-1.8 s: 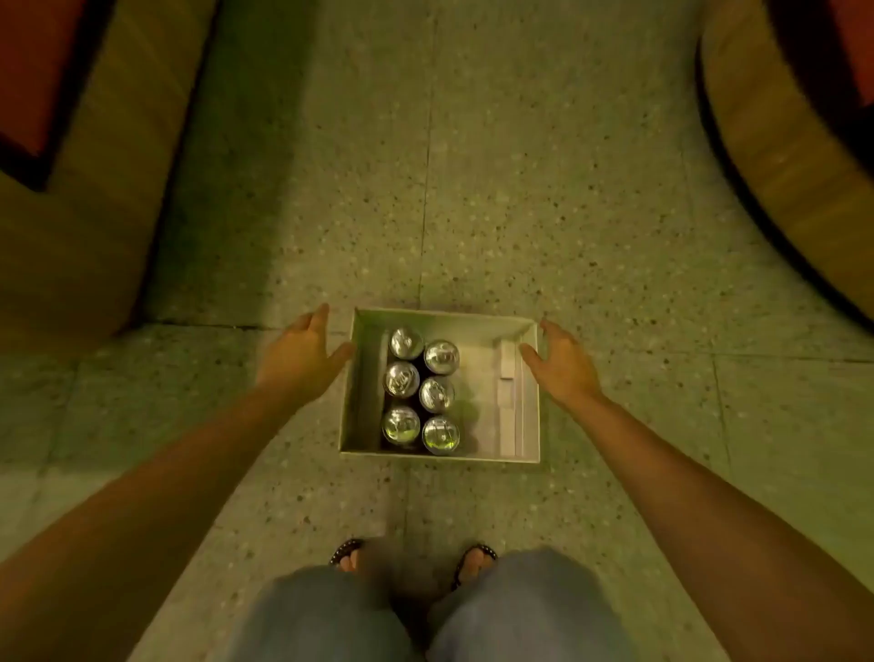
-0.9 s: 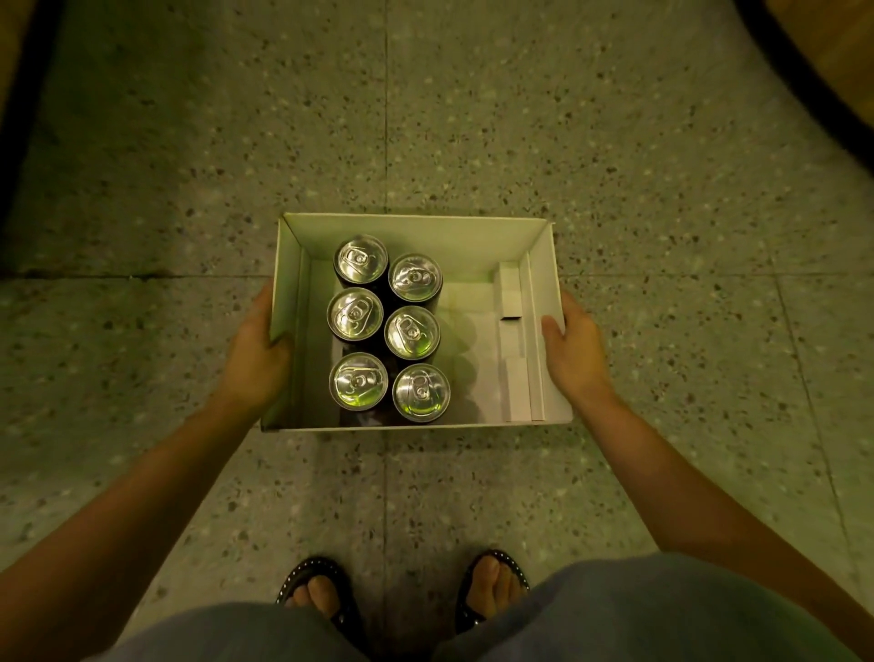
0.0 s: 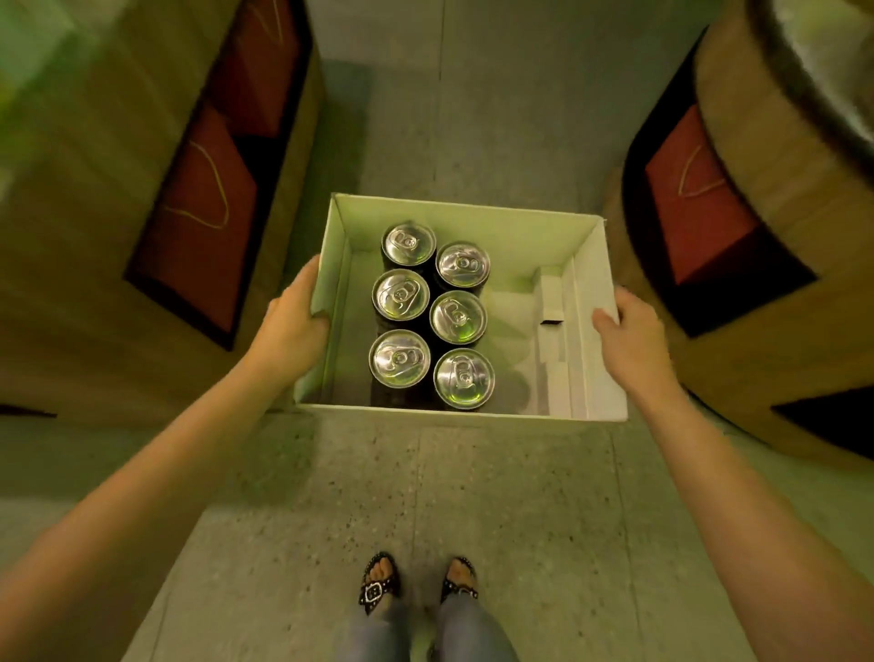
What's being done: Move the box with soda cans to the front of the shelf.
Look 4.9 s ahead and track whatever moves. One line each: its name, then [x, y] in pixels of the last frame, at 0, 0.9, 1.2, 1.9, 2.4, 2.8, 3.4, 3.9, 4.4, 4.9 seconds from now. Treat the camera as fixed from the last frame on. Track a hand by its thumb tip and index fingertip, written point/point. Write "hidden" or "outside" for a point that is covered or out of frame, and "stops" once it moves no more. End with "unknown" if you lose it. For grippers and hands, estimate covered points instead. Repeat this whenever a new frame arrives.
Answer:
white cardboard box: [463, 308] outside outside outside outside outside outside outside outside outside
left hand: [325, 312]/[335, 247] outside outside outside outside outside outside outside outside outside
right hand: [600, 308]/[585, 293] outside outside outside outside outside outside outside outside outside

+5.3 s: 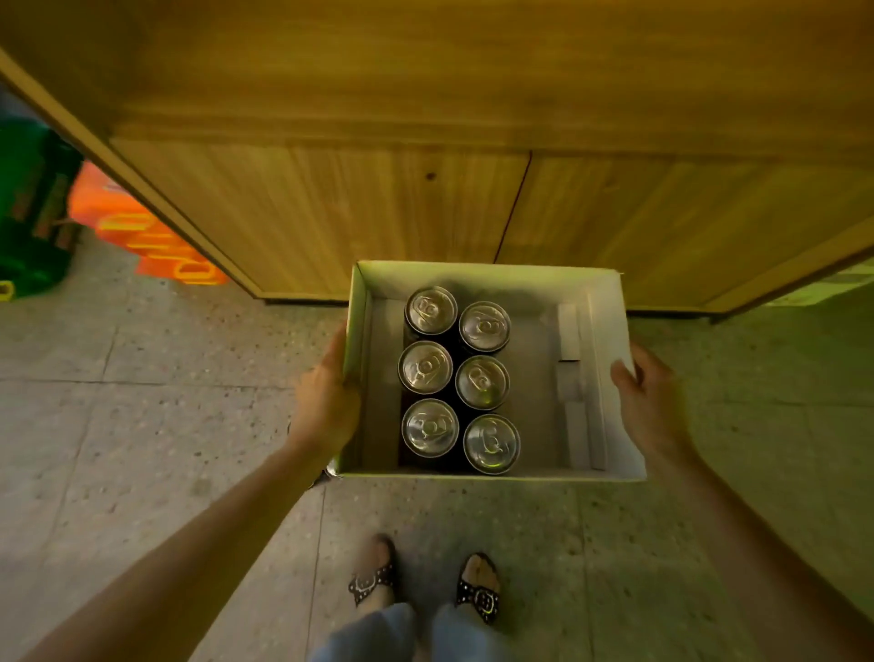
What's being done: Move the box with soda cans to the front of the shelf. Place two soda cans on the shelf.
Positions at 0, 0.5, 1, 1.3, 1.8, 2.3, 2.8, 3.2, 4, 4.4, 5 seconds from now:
white cardboard box: [488, 373] [457, 428] [447, 432] stops
black Pepsi can: [430, 315] [430, 315] [430, 315] [430, 315] [430, 315] [427, 411] [428, 389] hidden hidden hidden hidden
black Pepsi can: [485, 330] [485, 330] [485, 330] [485, 330] [485, 330] [441, 413] [449, 389] hidden hidden hidden hidden
left hand: [350, 374]/[355, 318] [389, 418]/[393, 389] [391, 419]/[390, 393] [395, 417]/[378, 386] [423, 405]/[425, 382] [438, 402]/[433, 377] [444, 379]/[439, 354] [489, 147]/[464, 39] unknown
right hand: [609, 362]/[601, 354] [531, 412]/[532, 397] [514, 418]/[515, 406] [513, 410]/[529, 392] [451, 413]/[449, 385] [439, 403]/[449, 377] [451, 379]/[458, 348] [510, 170]/[573, 28] unknown

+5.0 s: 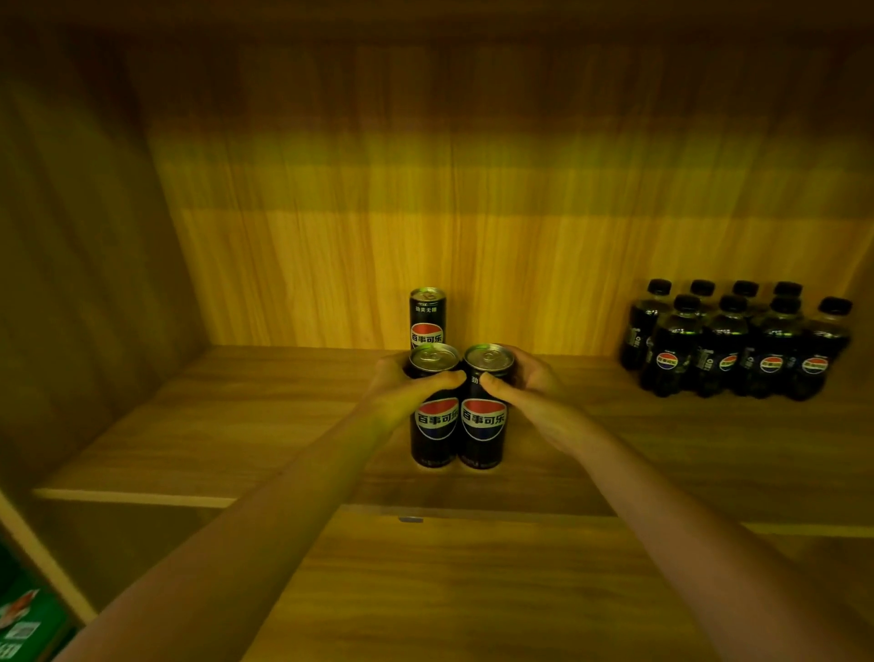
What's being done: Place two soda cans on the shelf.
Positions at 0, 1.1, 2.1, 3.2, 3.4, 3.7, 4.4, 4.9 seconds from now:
black Pepsi can: [436, 407] [437, 363] [434, 356] [440, 329] stops
black Pepsi can: [485, 407] [482, 362] [476, 355] [482, 327] stops
left hand: [466, 378]/[453, 357] [450, 396]/[413, 366] [439, 397]/[387, 361] outside/[297, 564] outside outside outside outside
right hand: [473, 383]/[478, 349] [452, 394]/[474, 375] [462, 387]/[501, 360] outside/[446, 579] outside outside outside outside

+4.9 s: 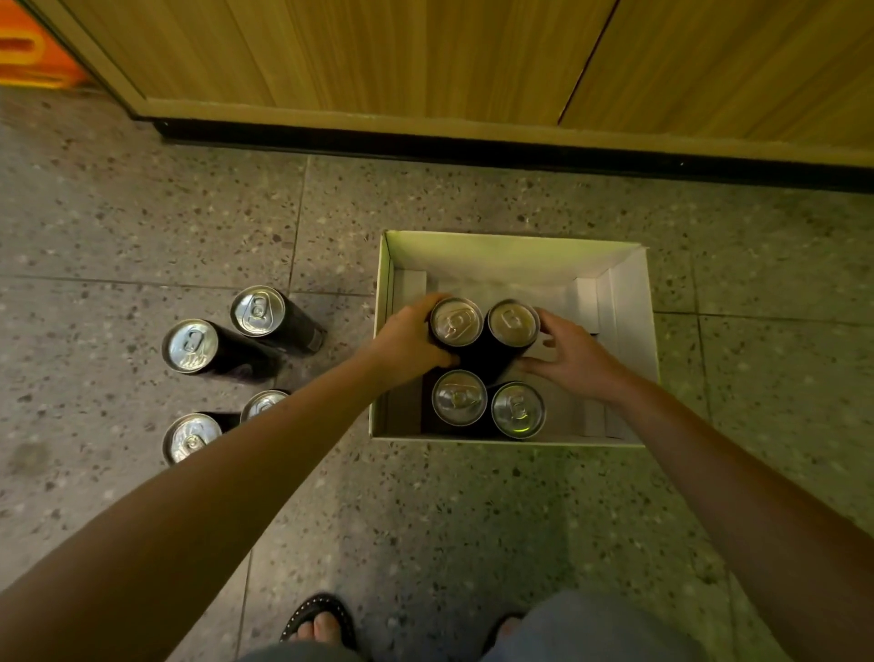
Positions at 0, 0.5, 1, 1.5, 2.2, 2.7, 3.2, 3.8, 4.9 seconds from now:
black Pepsi can: [456, 329] [478, 289] hidden hidden hidden hidden hidden hidden hidden
black Pepsi can: [509, 332] [530, 306] hidden hidden hidden hidden hidden hidden hidden
left hand: [456, 362]/[453, 302] [480, 332]/[464, 285] unknown
right hand: [508, 363]/[508, 311] [491, 331]/[512, 289] unknown

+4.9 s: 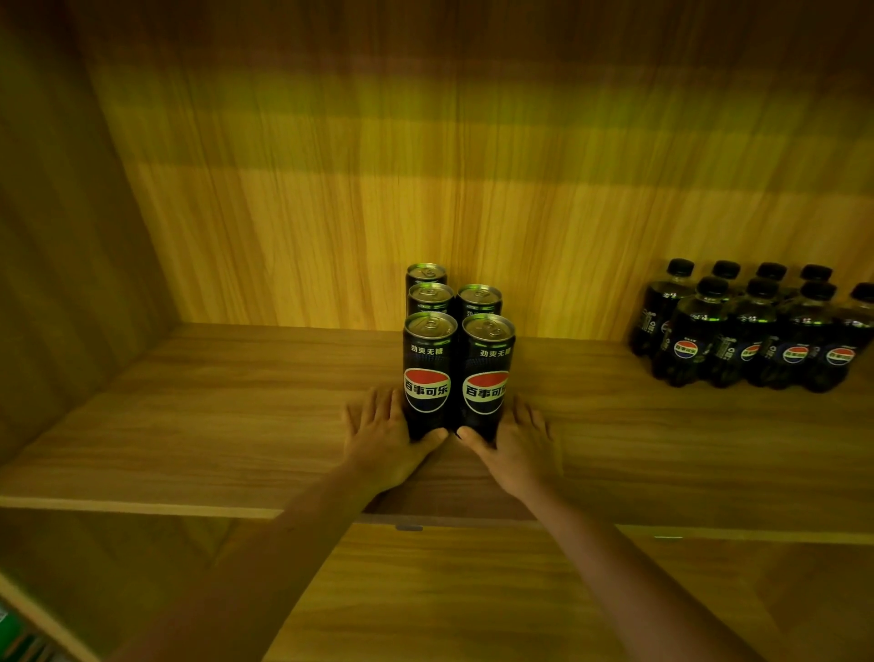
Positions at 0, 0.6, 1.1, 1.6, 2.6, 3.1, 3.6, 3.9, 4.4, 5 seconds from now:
black Pepsi can: [427, 377] [430, 367] [434, 333] stops
black Pepsi can: [485, 378] [485, 370] [487, 334] stops
left hand: [444, 426]/[400, 378] [445, 421]/[394, 374] [398, 488]/[349, 395] outside/[271, 576] outside outside outside outside outside outside/[328, 635]
right hand: [458, 423]/[502, 392] [456, 417]/[506, 383] [451, 466]/[484, 391] outside/[423, 592] outside outside outside outside outside outside/[441, 639]

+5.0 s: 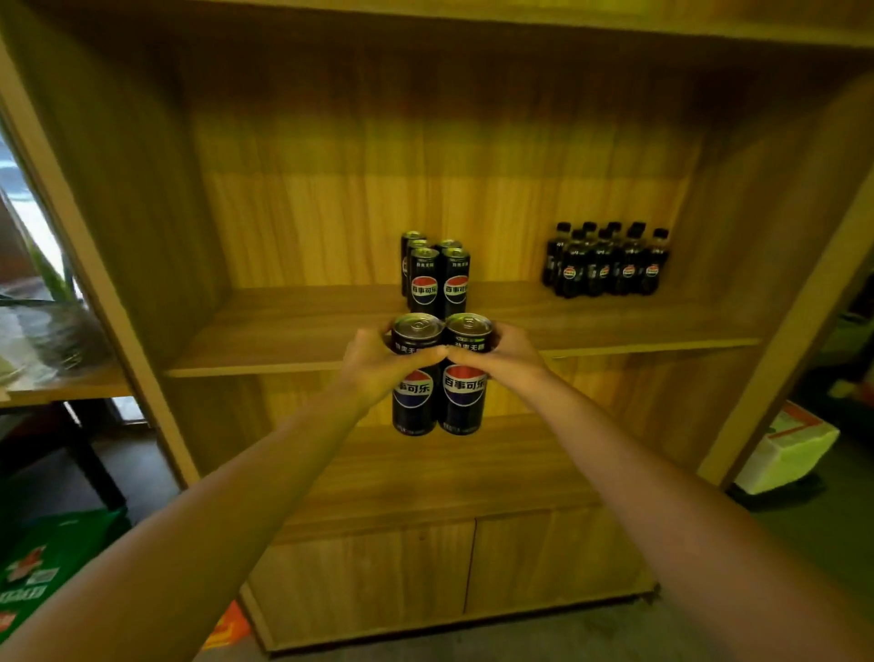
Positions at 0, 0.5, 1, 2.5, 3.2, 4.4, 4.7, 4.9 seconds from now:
black Pepsi can: [417, 374] [434, 297] [430, 293] [429, 295] [428, 280] hidden hidden hidden
black Pepsi can: [466, 374] [467, 296] [462, 292] [460, 298] [457, 286] hidden hidden hidden
left hand: [447, 351]/[424, 320] [450, 289]/[427, 273] [448, 284]/[423, 273] [427, 337]/[397, 319] [317, 321]/[282, 282] outside outside outside
right hand: [442, 347]/[459, 324] [450, 286]/[460, 270] [445, 283]/[455, 269] [455, 324]/[483, 307] [352, 309]/[357, 258] outside outside outside

